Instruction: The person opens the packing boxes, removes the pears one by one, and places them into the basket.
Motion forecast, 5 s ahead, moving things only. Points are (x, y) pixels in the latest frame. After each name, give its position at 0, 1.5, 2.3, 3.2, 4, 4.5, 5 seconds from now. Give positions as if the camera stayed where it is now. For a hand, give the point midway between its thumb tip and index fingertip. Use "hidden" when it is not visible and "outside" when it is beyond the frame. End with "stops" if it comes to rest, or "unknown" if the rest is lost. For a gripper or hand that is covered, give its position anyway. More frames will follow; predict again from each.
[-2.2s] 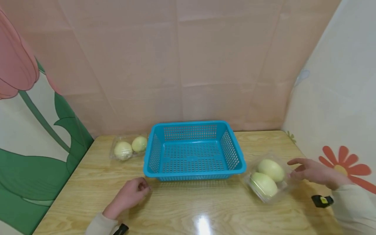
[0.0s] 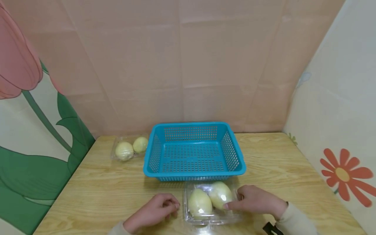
clear plastic clamshell box: (210, 202) (201, 194) stops
pale yellow pear: (221, 195) (210, 187) stops
pale yellow pear: (200, 204) (190, 196) (190, 196) (185, 194) (188, 188) stops
left hand: (186, 207) (183, 197) (182, 206) stops
right hand: (241, 206) (227, 197) (218, 194) (188, 209) (184, 213) (181, 210) (182, 209)

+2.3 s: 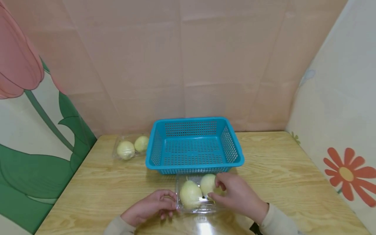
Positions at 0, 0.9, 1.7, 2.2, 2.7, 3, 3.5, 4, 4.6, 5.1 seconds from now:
pale yellow pear: (191, 195) (186, 193) (189, 187) (189, 187) (188, 187) (186, 191) (191, 197) stops
right hand: (220, 193) (190, 208) (186, 212) (182, 209) (183, 209) (189, 210) (202, 206) (204, 206) (206, 203) (207, 197)

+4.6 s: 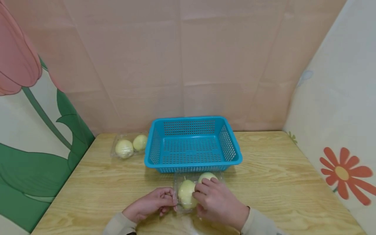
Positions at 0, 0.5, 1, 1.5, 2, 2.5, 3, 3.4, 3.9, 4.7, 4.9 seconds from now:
pale yellow pear: (207, 178) (207, 178) (207, 178) (207, 178) (210, 187) (209, 187) (208, 187) (208, 189) (210, 191) (218, 196) (222, 197)
left hand: (183, 202) (182, 204) (183, 204) (182, 204) (183, 205) (183, 203) (184, 194) (184, 194) (182, 194) stops
right hand: (204, 202) (205, 195) (210, 186) (216, 195) (216, 190) (213, 189) (213, 190) (214, 190) (215, 192) (221, 196) (225, 197)

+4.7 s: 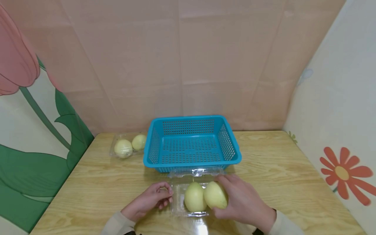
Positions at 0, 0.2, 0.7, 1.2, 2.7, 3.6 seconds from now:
pale yellow pear: (216, 196) (219, 197) (229, 193) (236, 179) (220, 134) (216, 133)
right hand: (220, 195) (224, 197) (235, 194) (242, 179) (227, 133) (222, 131)

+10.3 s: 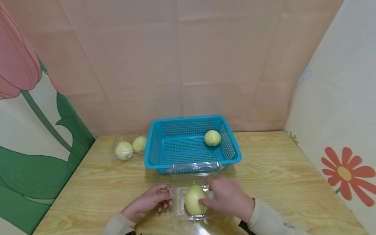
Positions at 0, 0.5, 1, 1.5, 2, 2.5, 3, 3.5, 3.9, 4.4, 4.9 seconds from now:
pale yellow pear: (196, 200) (195, 200) (194, 200) (192, 200) (191, 199) (191, 200) (191, 200) (194, 199) (197, 198) (204, 196) (212, 195)
right hand: (210, 195) (204, 201) (201, 201) (199, 203) (198, 204) (198, 204) (197, 204) (200, 202) (203, 199) (210, 196) (217, 192)

